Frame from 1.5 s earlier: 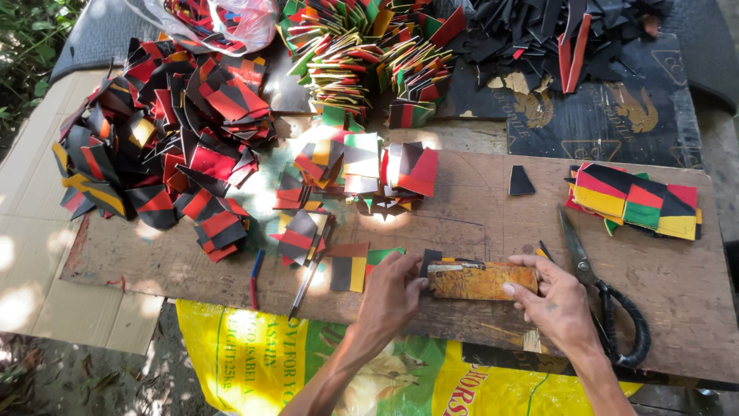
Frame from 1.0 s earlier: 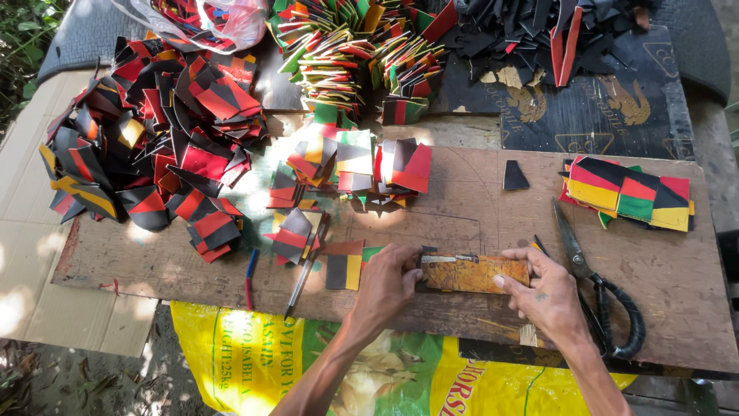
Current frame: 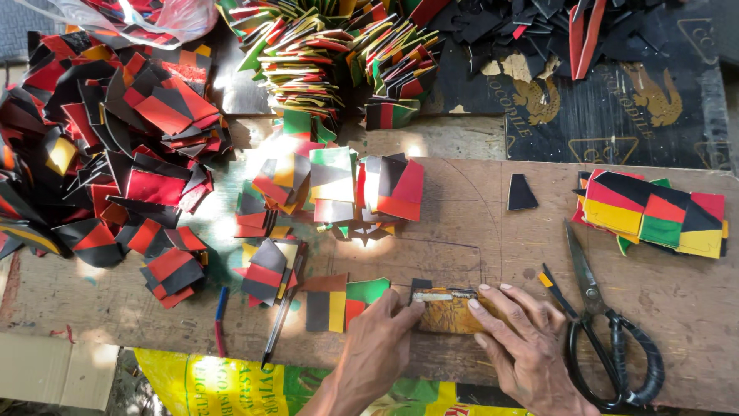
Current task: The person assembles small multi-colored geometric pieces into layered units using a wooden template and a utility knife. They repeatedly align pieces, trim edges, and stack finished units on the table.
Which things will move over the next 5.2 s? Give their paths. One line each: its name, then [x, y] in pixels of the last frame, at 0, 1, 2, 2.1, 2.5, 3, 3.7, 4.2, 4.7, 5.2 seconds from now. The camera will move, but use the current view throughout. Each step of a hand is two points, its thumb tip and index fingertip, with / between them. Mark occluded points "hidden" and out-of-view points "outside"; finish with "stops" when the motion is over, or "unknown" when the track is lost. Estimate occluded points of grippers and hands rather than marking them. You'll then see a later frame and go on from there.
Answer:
wooden template: [458, 313] [456, 314] [456, 314] [456, 312] [456, 314] [457, 316] outside outside [350, 414] [351, 411]
black piece with yellow stripe: [421, 285] [421, 285] [421, 285] [421, 285] [421, 285] [421, 285] [435, 322] [443, 334] [440, 328] [449, 327]
green, red, yellow and black patchwork piece: [344, 304] [344, 304] [344, 304] [344, 304] [344, 304] [344, 304] [344, 304] [344, 304] [370, 338] [360, 372]
left hand: [409, 325]/[423, 304] [410, 317]/[417, 286] [410, 318]/[412, 274] [409, 318]/[412, 273] [408, 318]/[411, 273] [405, 311]/[404, 278] [310, 353]/[322, 356] [315, 348]/[302, 327] [342, 344]/[339, 323] [342, 344]/[340, 321]
right hand: [480, 338]/[473, 305] [483, 338]/[475, 309] [481, 341]/[466, 311] [481, 340]/[468, 311] [481, 340]/[468, 308] [482, 342]/[471, 310] [440, 361]/[440, 327] [437, 385]/[439, 328] [428, 376]/[439, 304] [444, 366]/[459, 298]

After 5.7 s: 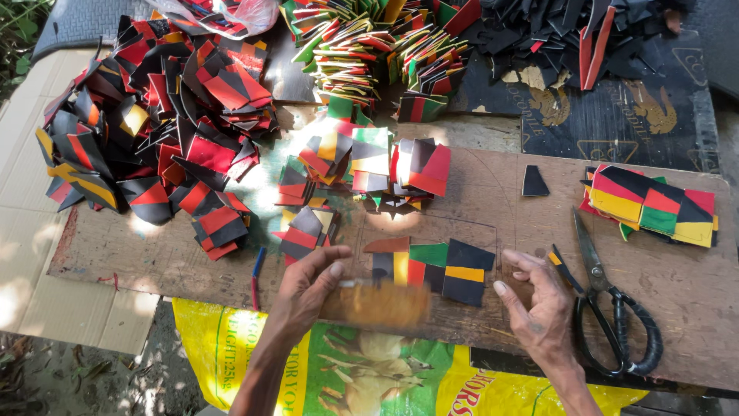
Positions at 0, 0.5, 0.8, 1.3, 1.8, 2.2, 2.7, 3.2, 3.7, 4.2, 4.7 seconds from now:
wooden template: [379, 304] [425, 260] [431, 274] [437, 277] [431, 276] [431, 273] [431, 273] [426, 273] stops
black piece with yellow stripe: [466, 273] [466, 273] [466, 273] [471, 259] [469, 252] [469, 252] [469, 252] hidden hidden hidden hidden
green, red, yellow and black patchwork piece: [409, 262] [409, 262] [409, 262] [409, 262] [409, 262] [409, 262] [414, 248] [410, 250] [404, 291] stops
left hand: [340, 267]/[351, 256] [391, 245]/[396, 243] [400, 252]/[406, 249] [409, 252]/[414, 248] [361, 259]/[360, 243] [373, 283]/[374, 241] [371, 294]/[374, 239] [376, 296]/[374, 242] stops
right hand: [494, 287]/[508, 253] [491, 295]/[501, 261] [491, 295]/[497, 262] [482, 295]/[480, 269] [476, 298]/[477, 273] [473, 299]/[476, 271] [475, 298]/[477, 270] [436, 305]/[440, 255] [430, 304]/[433, 241] [434, 303]/[427, 266] [433, 299]/[428, 267]

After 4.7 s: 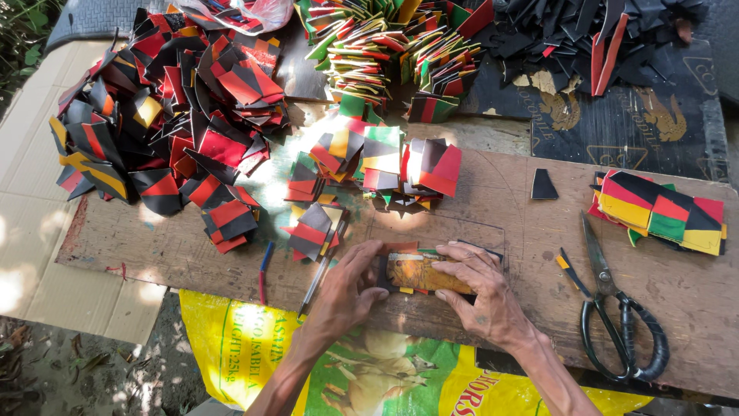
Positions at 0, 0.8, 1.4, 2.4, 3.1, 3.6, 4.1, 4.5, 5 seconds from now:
wooden template: [432, 274] [428, 270] [443, 274] [451, 274] stops
black piece with yellow stripe: hidden [492, 257] [472, 248] [492, 273] [487, 280] [509, 263] [503, 271] [507, 265] [507, 265]
red and black patchwork piece: [440, 168] [440, 168] [440, 168] [440, 168] [440, 168] [440, 168] [440, 168] [440, 168] [473, 175]
left hand: [384, 296]/[378, 243] [381, 294]/[379, 234] [413, 292]/[433, 272] [414, 290]/[446, 270] [410, 290]/[446, 274] [417, 289]/[444, 266] [415, 291]/[444, 267] [414, 289]/[439, 270] [421, 296]/[438, 270]
right hand: [439, 297]/[435, 266] [435, 294]/[431, 265] [459, 293]/[445, 270] [474, 313]/[489, 241] [493, 263]/[499, 256] [446, 305]/[446, 249] [499, 266]/[510, 236] [495, 214]/[507, 190] [465, 183]/[478, 162]

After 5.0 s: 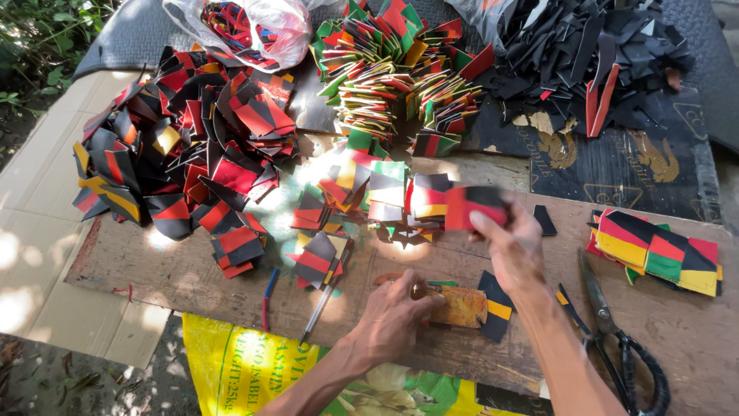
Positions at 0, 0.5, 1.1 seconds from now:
red and black patchwork piece: [476, 209] [487, 303] [479, 311]
right hand: [468, 216]/[481, 196] [501, 310]/[507, 291] [496, 312]/[501, 300]

